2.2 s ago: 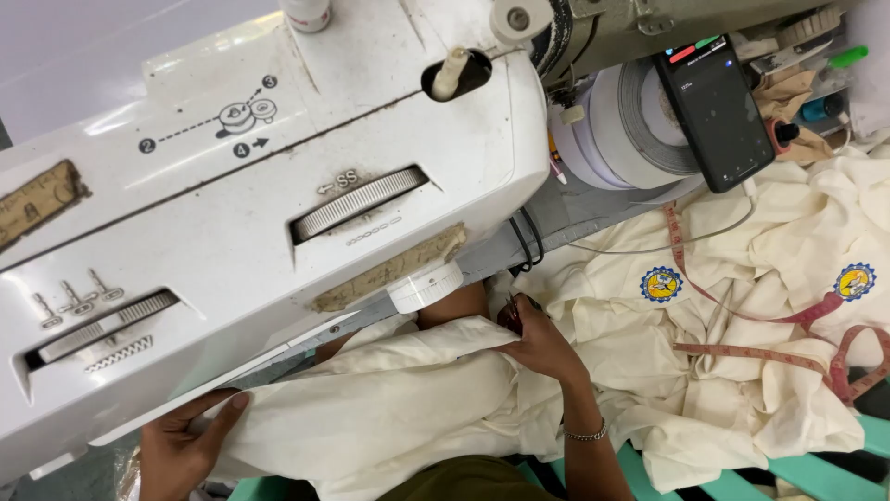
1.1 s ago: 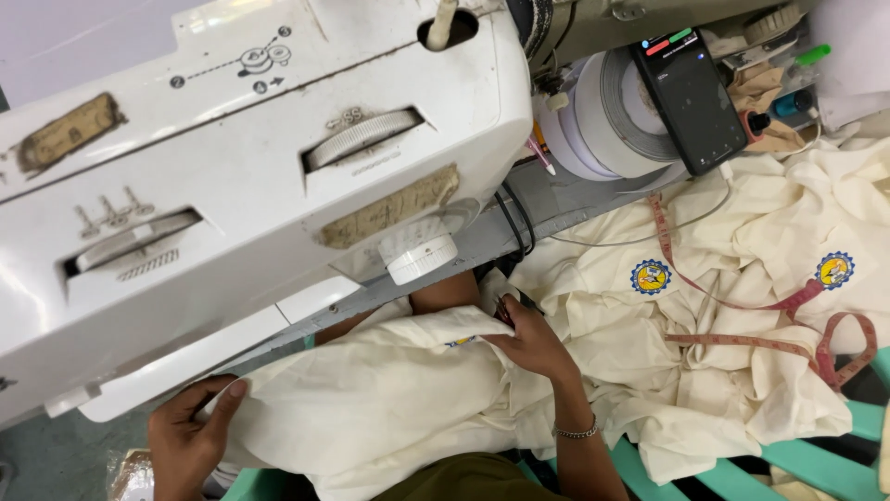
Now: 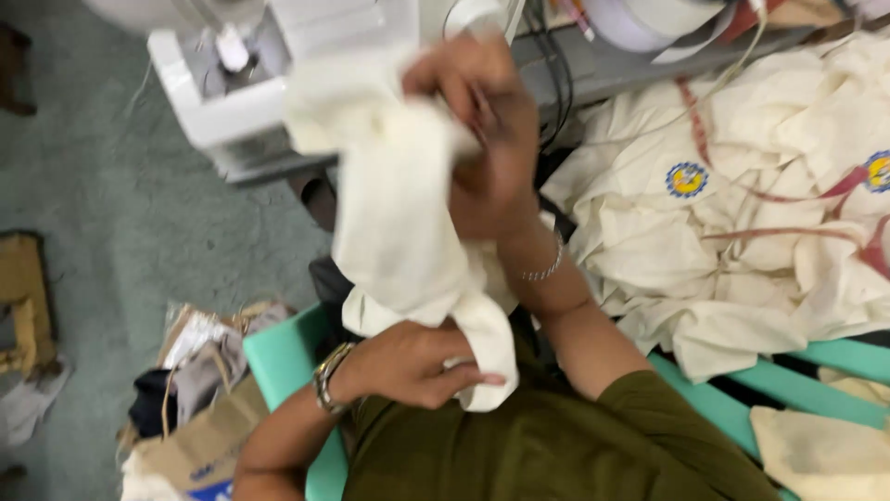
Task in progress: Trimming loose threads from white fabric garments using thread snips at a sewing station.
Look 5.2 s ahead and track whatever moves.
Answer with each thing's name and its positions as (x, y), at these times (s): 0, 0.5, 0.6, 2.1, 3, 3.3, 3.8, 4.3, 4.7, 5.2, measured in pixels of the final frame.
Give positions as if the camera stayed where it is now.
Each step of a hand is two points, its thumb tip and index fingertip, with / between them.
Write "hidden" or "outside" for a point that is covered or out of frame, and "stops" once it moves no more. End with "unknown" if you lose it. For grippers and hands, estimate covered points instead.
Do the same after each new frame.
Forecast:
white fabric garment: (400, 209) (404, 263) (406, 263) (370, 301) (367, 307) (368, 305) (370, 301) (380, 282) (363, 301) (362, 301)
red-handled thread snips: (484, 111) (466, 286) (466, 295) (430, 356) (429, 353) (428, 352) (429, 350) (430, 339) stops
left hand: (490, 383)/(488, 381) (424, 302)/(402, 274) (431, 305)/(413, 279) (397, 334)/(399, 333) (397, 337)/(396, 341) (397, 335)/(395, 341) (398, 331)/(396, 338) (406, 319)/(402, 310) (393, 339)/(398, 328) (392, 335)/(399, 334)
right hand: (464, 126)/(441, 116) (429, 308)/(458, 294) (428, 313)/(463, 301) (434, 337)/(402, 354) (434, 336)/(405, 356) (433, 333)/(406, 356) (433, 331)/(406, 355) (430, 317)/(416, 347) (433, 321)/(414, 347) (426, 324)/(421, 350)

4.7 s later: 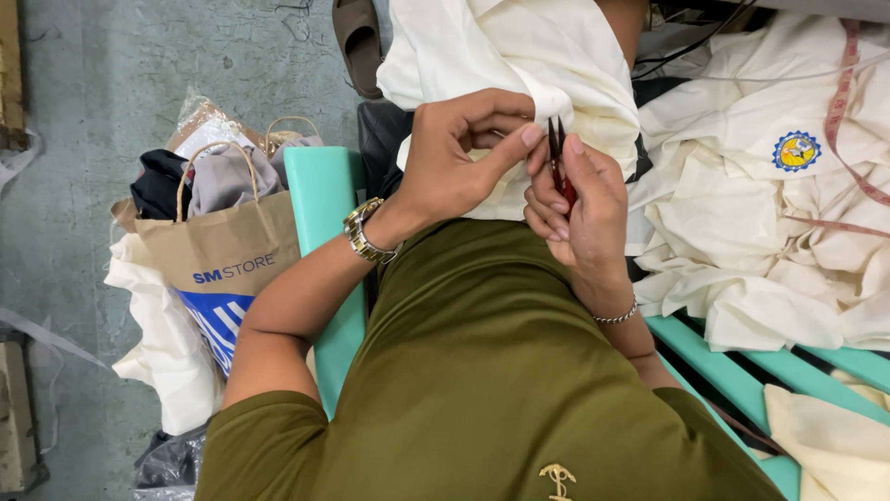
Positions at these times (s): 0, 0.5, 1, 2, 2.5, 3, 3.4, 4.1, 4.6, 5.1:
red-handled thread snips: (559, 161) (552, 159) (541, 160) (555, 161) (550, 161) stops
left hand: (541, 129)/(541, 126) (541, 124)/(539, 133) (537, 123)/(532, 124) (541, 135)/(534, 107) (535, 129)/(530, 109) (537, 132)/(531, 120) (537, 142)/(519, 146) (534, 136)/(535, 138) stops
right hand: (575, 134)/(533, 171) (565, 139)/(538, 178) stops

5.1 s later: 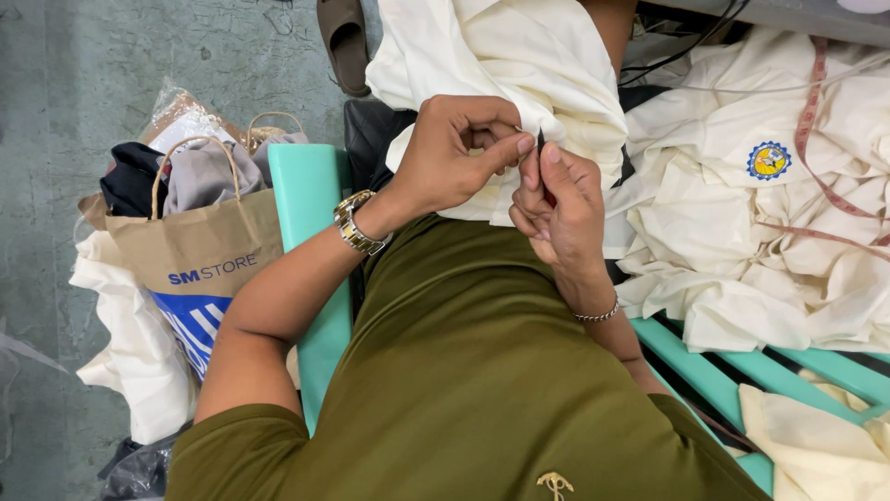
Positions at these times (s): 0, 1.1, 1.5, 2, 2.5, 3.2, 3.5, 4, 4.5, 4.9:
white fabric garment: (505, 78) (506, 80) (500, 61) (478, 88) (494, 90) (528, 86) (531, 79) (512, 87) (496, 68) (489, 66)
red-handled thread snips: (542, 164) (584, 154) (559, 63) (522, 19) (539, 14) (469, 145) (473, 147) (524, 182) (496, 141) (496, 133)
left hand: (529, 141)/(530, 140) (534, 147)/(537, 155) (535, 116)/(539, 92) (639, 317)/(636, 311) (696, 333)/(659, 330) (444, 55)/(444, 62) (424, 20)/(427, 39) (470, 60)/(464, 48) (476, 89)/(458, 99) (478, 88)/(478, 93)
right hand: (556, 145)/(531, 187) (558, 155)/(549, 164) (536, 57)/(534, 67) (500, 24)/(505, 34) (514, 19)/(519, 32) (447, 149)/(457, 154) (457, 157)/(470, 154) (488, 193)/(486, 185) (510, 116)/(460, 153) (509, 112)/(460, 144)

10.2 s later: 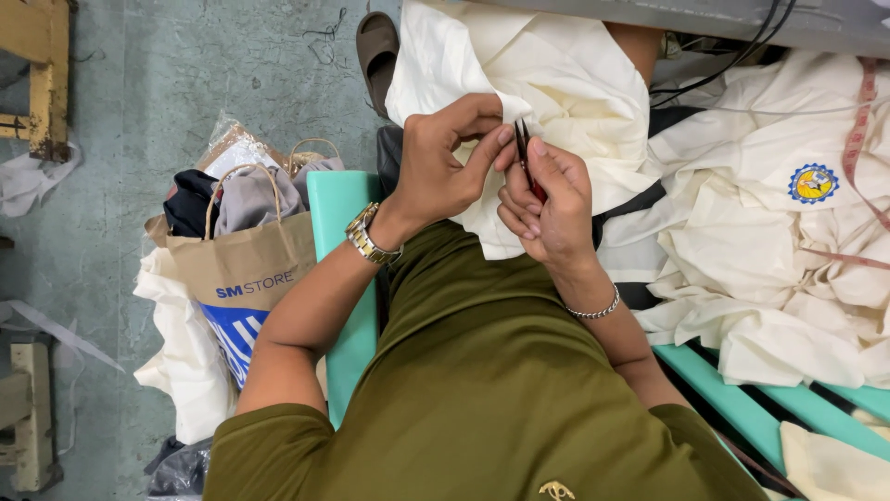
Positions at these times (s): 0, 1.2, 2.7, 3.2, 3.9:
red-handled thread snips: (527, 159) (528, 159) (523, 151) (523, 148) (566, 130)
right hand: (536, 140)/(503, 168) (539, 137)/(504, 168) (530, 139)/(515, 175) (531, 135)/(512, 171) (546, 129)/(535, 121)

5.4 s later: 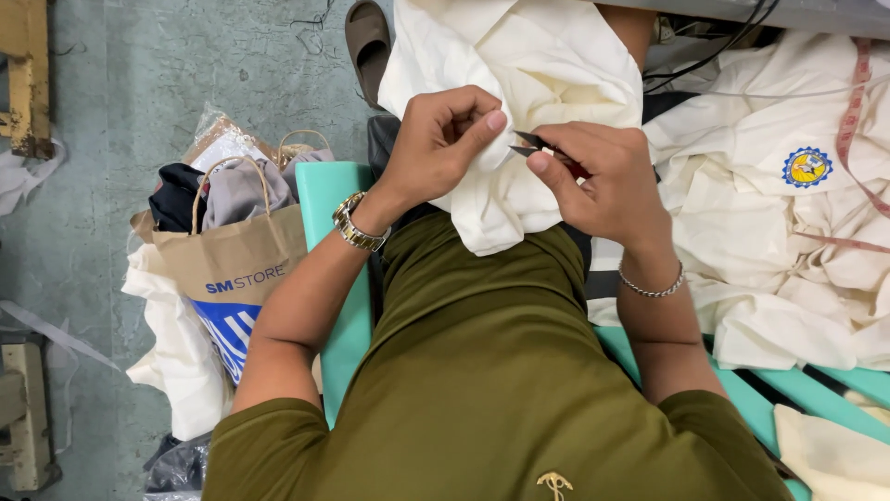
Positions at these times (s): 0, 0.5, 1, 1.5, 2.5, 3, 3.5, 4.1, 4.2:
white fabric garment: (517, 90) (510, 90) (511, 102) (509, 105) (505, 102) (503, 103) (506, 104) (512, 91) (513, 90)
red-handled thread snips: (547, 152) (535, 157) (532, 185) (531, 190) (529, 187) (528, 189) (527, 190) (551, 148) (551, 145)
left hand: (505, 115)/(495, 136) (507, 132)/(499, 155) (514, 170)/(489, 193) (514, 181)/(500, 199) (514, 178)/(499, 198) (516, 175)/(495, 199) (517, 181)/(489, 204) (516, 124)/(513, 141) (513, 125)/(504, 146)
right hand: (532, 153)/(533, 146) (526, 164)/(535, 151) (524, 193)/(537, 195) (524, 195)/(551, 204) (528, 185)/(523, 199) (524, 186)/(522, 203) (522, 189)/(526, 207) (523, 143)/(530, 156) (521, 141)/(532, 158)

